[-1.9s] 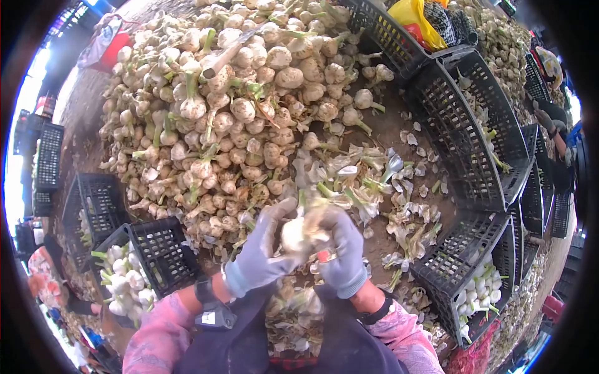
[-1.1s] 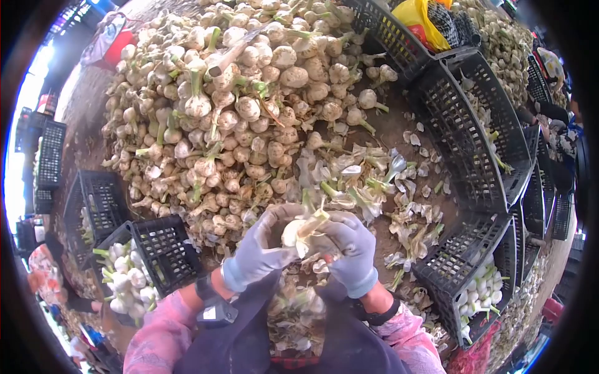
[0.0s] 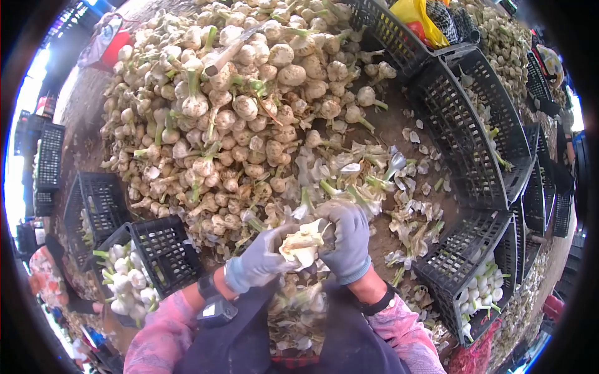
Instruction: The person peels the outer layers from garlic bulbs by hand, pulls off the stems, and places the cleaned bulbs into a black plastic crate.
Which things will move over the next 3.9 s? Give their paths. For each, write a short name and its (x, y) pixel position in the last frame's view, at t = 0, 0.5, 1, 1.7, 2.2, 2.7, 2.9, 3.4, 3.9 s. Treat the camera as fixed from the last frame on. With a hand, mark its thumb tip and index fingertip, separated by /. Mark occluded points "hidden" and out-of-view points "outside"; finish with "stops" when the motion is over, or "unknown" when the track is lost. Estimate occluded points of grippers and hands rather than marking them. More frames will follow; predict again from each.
garlic bulb: (299, 247) (299, 246) (309, 230) (308, 239) (293, 234) (496, 296) hidden hidden hidden
left hand: (293, 263)/(306, 232) (300, 268)/(305, 222) (284, 235)/(288, 220) (316, 266)/(318, 218) (306, 260)/(303, 216) (230, 204)/(221, 180) (225, 217)/(216, 193) (301, 243)/(293, 202) (300, 250)/(295, 207)
right hand: (321, 227)/(322, 210) (343, 212)/(342, 186) (329, 242)/(325, 225) (344, 236)/(331, 223) (382, 220)/(357, 203) (475, 243)/(467, 235) (395, 222)/(367, 238) (307, 226)/(306, 214) (308, 233)/(303, 215)

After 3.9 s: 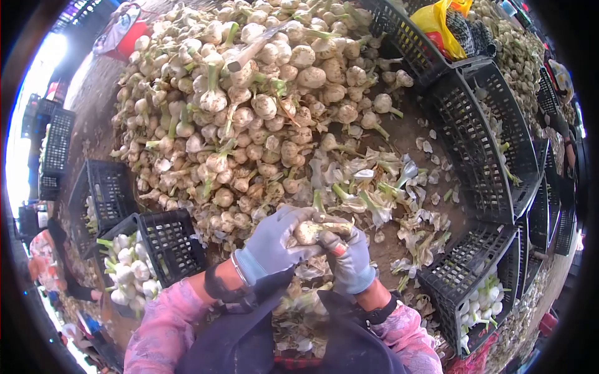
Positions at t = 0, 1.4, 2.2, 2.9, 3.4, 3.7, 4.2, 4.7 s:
garlic bulb: (306, 233) (314, 259) (326, 232) (335, 240) hidden hidden hidden hidden
garlic bulb: (224, 197) (224, 197) (224, 197) (224, 197) (227, 201) (228, 202) (312, 224) (306, 233)
left hand: (313, 253)/(312, 210) (301, 270)/(323, 245) (310, 238)/(312, 225) (287, 220)/(298, 217) (230, 206)/(222, 186) (228, 209)/(222, 200) (311, 249)/(302, 194) (317, 254)/(313, 208)
right hand: (322, 235)/(318, 218) (374, 212)/(370, 199) (326, 248)/(337, 219) (362, 231)/(334, 210) (460, 249)/(452, 237) (329, 246)/(323, 227) (339, 218)/(311, 207) (326, 231)/(313, 230)

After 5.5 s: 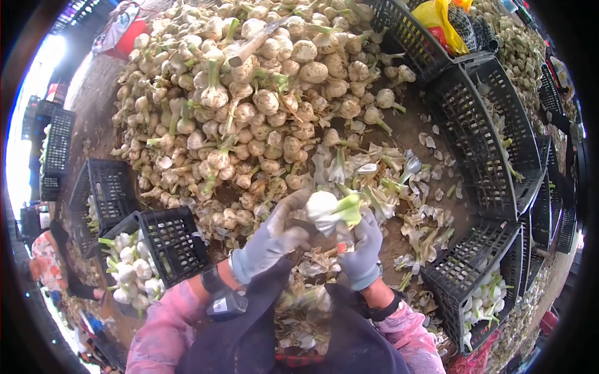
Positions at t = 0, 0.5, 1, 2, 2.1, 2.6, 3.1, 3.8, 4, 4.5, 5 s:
garlic bulb: (322, 208) (300, 227) (287, 224) (266, 239) (211, 222) hidden hidden hidden hidden hidden hidden
garlic bulb: hidden hidden hidden hidden hidden (219, 217) (229, 214) (294, 226) (291, 225) (292, 225) (295, 237)
left hand: (307, 226)/(309, 201) (308, 232)/(306, 202) (264, 206)/(288, 198) (271, 234)/(277, 219) (203, 224)/(210, 210) (156, 252)/(141, 230) (237, 225)/(226, 203) (305, 244)/(301, 206) (304, 246)/(300, 207) (305, 242)/(299, 204) (294, 248)/(314, 209)
right hand: (339, 227)/(340, 218) (329, 246)/(321, 241) (369, 230)/(353, 227) (279, 268)/(283, 223) (281, 251)/(286, 213) (302, 231)/(294, 221) (337, 262)/(331, 238) (312, 227)/(307, 214) (313, 228)/(307, 214) (313, 230)/(308, 210) (327, 226)/(322, 221)

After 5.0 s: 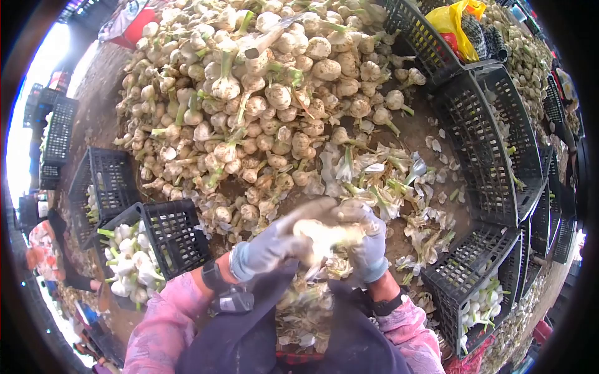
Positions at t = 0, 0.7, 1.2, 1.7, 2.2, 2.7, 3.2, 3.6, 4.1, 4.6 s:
garlic bulb: (309, 234) (307, 219) (307, 222) (306, 219) (299, 219) (304, 213) (305, 211) (314, 216) (309, 217) (304, 221)
left hand: (309, 245)/(326, 207) (323, 244)/(310, 194) (318, 241)/(312, 205) (307, 221)/(313, 200) (286, 211)/(304, 202) (300, 219)/(303, 195) (292, 217)/(294, 211) (310, 225)/(307, 216) (301, 228)/(302, 220) (309, 242)/(306, 224)
right hand: (339, 224)/(333, 219) (318, 232)/(326, 219) (331, 227)/(328, 224) (351, 232)/(345, 227) (323, 243)/(330, 221) (310, 230)/(322, 207) (324, 228)/(327, 216) (336, 219)/(330, 207) (315, 226)/(321, 219) (309, 238)/(316, 217)

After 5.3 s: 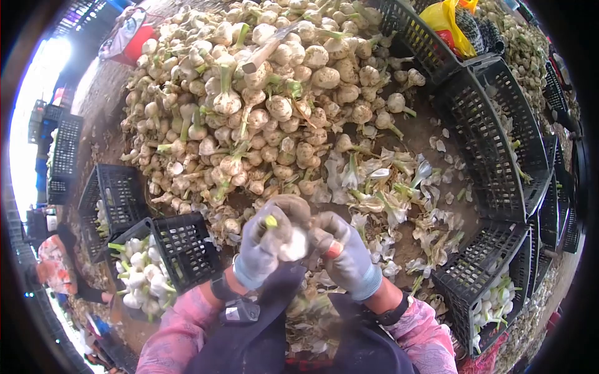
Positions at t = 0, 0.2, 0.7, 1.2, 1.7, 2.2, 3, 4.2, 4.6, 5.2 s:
garlic bulb: (293, 243) (294, 246) (277, 246) hidden hidden hidden hidden hidden hidden hidden
garlic bulb: (230, 225) (230, 225) (230, 225) (230, 225) (232, 226) (299, 234) (341, 254) (337, 237) (331, 235) (339, 252)
left hand: (278, 227)/(286, 240) (288, 236)/(288, 246) (252, 192)/(271, 229) (111, 243)/(109, 236) (241, 232)/(228, 220) (303, 244)/(301, 210) (347, 259)/(326, 209) (344, 250)/(344, 209) (337, 244)/(347, 211) (327, 256)/(346, 231)
right hand: (312, 234)/(306, 228) (310, 236)/(307, 234) (299, 259)/(298, 243) (326, 279)/(321, 271) (313, 276)/(307, 263) (307, 229)/(310, 226) (356, 251)/(336, 231) (345, 235)/(347, 230) (359, 235)/(364, 218) (367, 236)/(364, 225)

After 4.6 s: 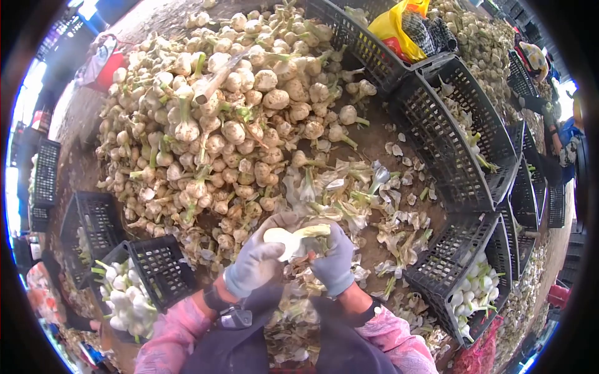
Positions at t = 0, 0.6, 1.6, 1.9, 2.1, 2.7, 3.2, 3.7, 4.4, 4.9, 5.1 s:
garlic bulb: (279, 243) (288, 258) (239, 230) (304, 254) (402, 252) hidden hidden hidden hidden hidden hidden
garlic bulb: (226, 240) (226, 240) (226, 240) (226, 240) (227, 226) (268, 250) (284, 247) (280, 243) (282, 276) (305, 244) (308, 248)
left hand: (284, 250)/(293, 221) (275, 262)/(296, 239) (225, 213)/(238, 213) (283, 240)/(294, 227) (234, 230)/(226, 215) (273, 261)/(263, 231) (294, 260)/(286, 228) (290, 259)/(280, 220) (271, 266)/(301, 268) (285, 269)/(279, 275) (274, 259)/(272, 238)
right hand: (310, 242)/(313, 226) (317, 242)/(313, 232) (320, 261)/(320, 256) (323, 249)/(304, 235) (425, 249)/(409, 229) (291, 240)/(269, 243) (296, 240)/(289, 234) (292, 248)/(288, 238) (311, 234)/(306, 210) (327, 246)/(320, 235) (329, 259)/(320, 237)

